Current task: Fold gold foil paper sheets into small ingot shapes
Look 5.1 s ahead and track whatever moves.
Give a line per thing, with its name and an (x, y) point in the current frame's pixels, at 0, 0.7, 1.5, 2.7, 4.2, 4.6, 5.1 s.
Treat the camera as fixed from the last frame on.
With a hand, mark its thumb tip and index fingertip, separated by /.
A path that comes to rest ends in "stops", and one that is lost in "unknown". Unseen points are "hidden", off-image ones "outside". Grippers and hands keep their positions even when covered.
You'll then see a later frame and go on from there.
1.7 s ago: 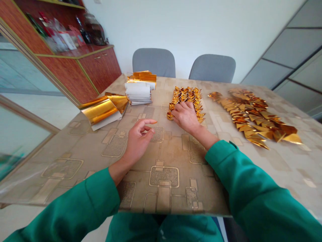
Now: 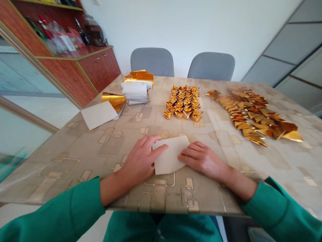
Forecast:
gold foil sheet with white back: (171, 155) (174, 150) (173, 145) (178, 149) stops
left hand: (159, 158)/(166, 148) (166, 155)/(170, 151) (176, 184)/(179, 157) (174, 182)/(180, 159) (159, 165)/(162, 161) (164, 174)/(169, 161) (161, 157)/(161, 159)
right hand: (184, 160)/(180, 159) (184, 150)/(187, 153) (187, 144)/(190, 150) (187, 166)/(184, 158) (192, 160)/(194, 163) (184, 170)/(179, 157) (187, 157)/(189, 153)

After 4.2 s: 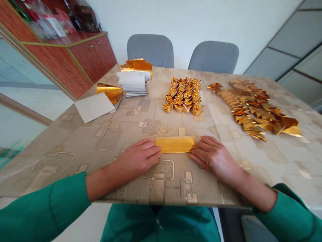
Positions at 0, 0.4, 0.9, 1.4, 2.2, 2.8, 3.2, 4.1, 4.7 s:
gold foil sheet with white back: (175, 145) (175, 144) (176, 143) (173, 143) (169, 147) (172, 145) (176, 142) (178, 141) (179, 142)
left hand: (158, 159)/(162, 155) (164, 167)/(168, 155) (160, 151)/(160, 153) (161, 150)/(161, 151) (160, 149)/(157, 149) (164, 156)/(170, 151) (159, 160)/(169, 154) (168, 163)/(174, 152) (167, 154)/(172, 152)
right hand: (191, 154)/(194, 157) (183, 164)/(178, 151) (186, 151)/(189, 148) (178, 151)/(179, 155) (172, 149)/(177, 153) (172, 149)/(178, 153) (178, 157)/(172, 153) (179, 169)/(172, 152) (190, 151)/(185, 148)

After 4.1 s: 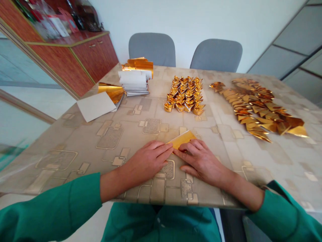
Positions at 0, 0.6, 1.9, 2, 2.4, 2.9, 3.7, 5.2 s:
gold foil sheet with white back: (180, 141) (181, 142) (175, 141) (175, 142) (171, 148) (173, 146) (172, 146) (170, 144)
left hand: (169, 163)/(175, 151) (168, 153)/(173, 152) (167, 141)/(168, 143) (167, 141)/(170, 143) (167, 142)/(172, 142) (173, 152)/(173, 151) (163, 147)/(165, 149) (164, 158)/(166, 157)
right hand: (180, 169)/(174, 151) (191, 151)/(187, 148) (186, 151)/(181, 148) (185, 153)/(181, 151) (178, 161)/(173, 154) (173, 164)/(174, 154) (177, 150)/(170, 146) (169, 147)/(175, 148)

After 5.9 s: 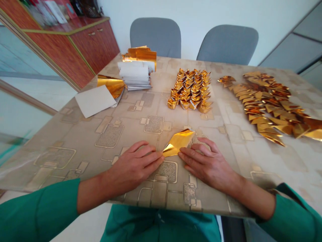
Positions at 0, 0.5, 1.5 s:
left hand: (156, 165)/(165, 160) (175, 152)/(169, 152) (172, 151)/(174, 151)
right hand: (186, 164)/(178, 156) (189, 146)/(184, 143) (178, 148)/(182, 145)

